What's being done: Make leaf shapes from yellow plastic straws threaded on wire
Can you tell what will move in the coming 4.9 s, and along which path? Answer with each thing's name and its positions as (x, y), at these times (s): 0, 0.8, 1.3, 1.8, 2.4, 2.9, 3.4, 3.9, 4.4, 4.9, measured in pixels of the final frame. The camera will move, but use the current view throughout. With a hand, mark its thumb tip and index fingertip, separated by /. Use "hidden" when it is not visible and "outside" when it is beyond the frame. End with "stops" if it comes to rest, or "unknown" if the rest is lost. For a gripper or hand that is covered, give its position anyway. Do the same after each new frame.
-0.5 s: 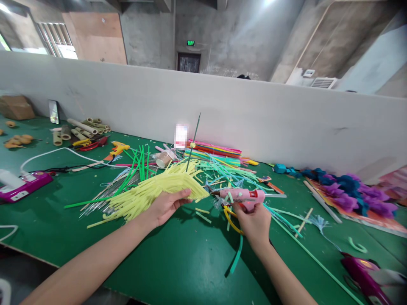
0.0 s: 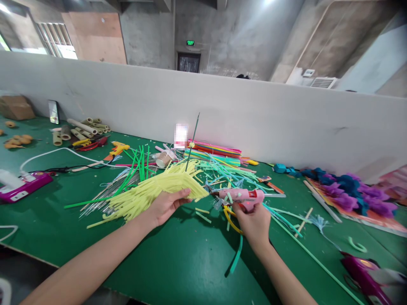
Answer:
pink hot glue gun: (242, 197) (242, 196) (244, 196) (242, 197) (251, 191) (277, 193) (283, 207) stops
left hand: (189, 191)/(188, 190) (190, 192)/(189, 190) (190, 192)/(189, 190) (190, 191)/(189, 191) (190, 192)/(189, 191) (191, 193)/(189, 190) (192, 195)/(191, 193) (199, 199)/(199, 195) (192, 192)/(193, 194) (192, 190)/(193, 189)
right hand: (235, 202)/(244, 213) (235, 201)/(245, 213) (236, 201)/(245, 212) (234, 201)/(244, 212) (241, 197)/(249, 204) (270, 198)/(281, 201) (248, 194)/(249, 189) (206, 218)/(201, 212) (214, 218)/(209, 214) (219, 215)/(215, 213)

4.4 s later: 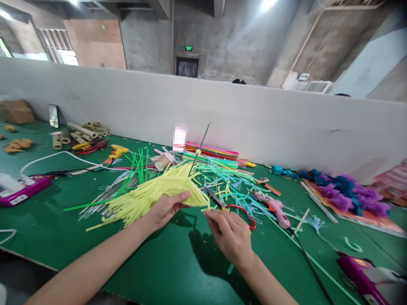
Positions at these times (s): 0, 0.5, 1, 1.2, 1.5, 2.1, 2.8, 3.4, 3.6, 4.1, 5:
left hand: (190, 194)/(191, 196) (190, 192)/(191, 190) (188, 190)/(189, 186) (187, 189)/(188, 184) (188, 189)/(190, 189) (194, 200)/(194, 193) (191, 194)/(194, 188) (192, 195)/(193, 189) (193, 195)/(195, 191) (193, 197)/(196, 194) (195, 202)/(199, 200)
right hand: (211, 219)/(206, 215) (216, 216)/(212, 214) (217, 217)/(213, 215) (217, 217)/(213, 216) (216, 218)/(213, 216) (210, 220)/(208, 216) (211, 209)/(208, 203) (209, 209)/(207, 206) (209, 207)/(207, 206) stops

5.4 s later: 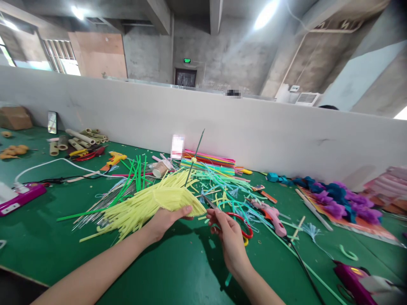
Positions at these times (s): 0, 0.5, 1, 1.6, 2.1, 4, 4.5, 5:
yellow leaf on green wire stem: (180, 200) (183, 202) (182, 200) (172, 193) (169, 192) (170, 193) (176, 194) (176, 194)
red and yellow handled scissors: (225, 215) (225, 215) (225, 215) (225, 215) (223, 218) hidden (225, 206) (227, 207)
left hand: (192, 207)/(194, 208) (192, 209)/(197, 210) (187, 200)/(195, 197) (175, 188)/(182, 185) (174, 186)/(175, 186) (171, 185)/(174, 186) (179, 191)/(181, 196) unknown
right hand: (217, 210)/(208, 212) (212, 214)/(209, 216) (207, 215)/(205, 219) (210, 218)/(209, 217) (235, 228)/(229, 213) unknown

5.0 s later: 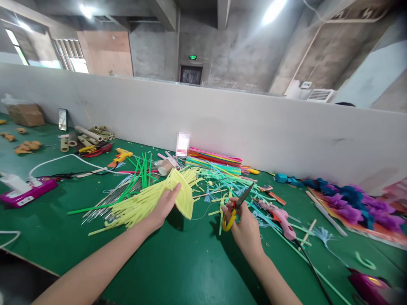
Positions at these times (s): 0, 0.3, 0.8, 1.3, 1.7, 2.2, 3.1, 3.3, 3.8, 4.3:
red and yellow handled scissors: (236, 208) (231, 211) (210, 216) (214, 218) (212, 217) (208, 221) (200, 227) stops
right hand: (225, 208)/(229, 202) (224, 213)/(224, 203) (220, 226)/(211, 207) (204, 235)/(216, 205) (204, 234)/(214, 206) (201, 240)/(210, 210) (195, 245)/(203, 215) (194, 244)/(201, 218) (196, 238)/(202, 224) (197, 234)/(205, 229)

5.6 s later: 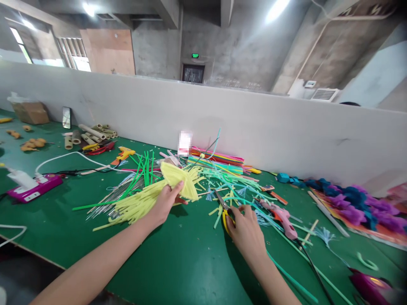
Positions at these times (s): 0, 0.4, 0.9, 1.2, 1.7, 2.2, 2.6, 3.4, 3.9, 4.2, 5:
yellow leaf on green wire stem: (179, 180) (190, 190) (191, 197) (191, 202) (193, 206) (192, 204) (198, 204) (193, 197) (194, 208) (194, 206) (193, 204)
left hand: (185, 183)/(186, 181) (197, 196)/(200, 193) (200, 205)/(202, 203) (205, 212)/(214, 213) (208, 217)/(217, 213) (208, 215)/(216, 214) (204, 210)/(213, 210) (196, 198)/(196, 197) (202, 205)/(201, 203) (204, 207)/(202, 207) (203, 202)/(200, 204)
right hand: (229, 214)/(230, 208) (212, 212)/(208, 215) (220, 210)/(215, 210) (223, 209)/(219, 211) (224, 208)/(221, 213) (223, 208)/(220, 210) (228, 206)/(224, 209) (224, 209)/(227, 210) (213, 214)/(211, 204) (210, 213)/(209, 209) (207, 217)/(206, 207)

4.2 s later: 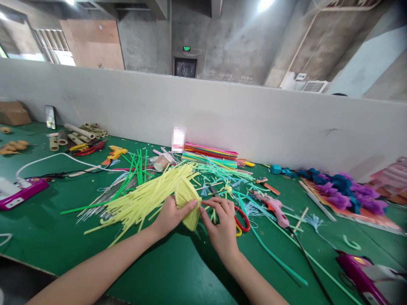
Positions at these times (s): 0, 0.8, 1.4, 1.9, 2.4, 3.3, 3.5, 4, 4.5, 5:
yellow leaf on green wire stem: (188, 202) (186, 200) (184, 195) (173, 193) (181, 198) (189, 210) (186, 215) stops
left hand: (198, 202)/(196, 202) (196, 197)/(193, 200) (182, 185)/(188, 188) (182, 193)/(183, 191) (181, 188)/(186, 186) (190, 204)/(191, 196) (193, 213)/(193, 201) (193, 217)/(195, 205) stops
right hand: (203, 208)/(203, 204) (201, 212)/(199, 202) (212, 207)/(215, 193) (219, 196)/(206, 201) (209, 202)/(202, 203) (207, 205)/(205, 215) (204, 208)/(202, 219) (204, 209)/(200, 223) (202, 212)/(198, 227) (201, 216)/(195, 230)

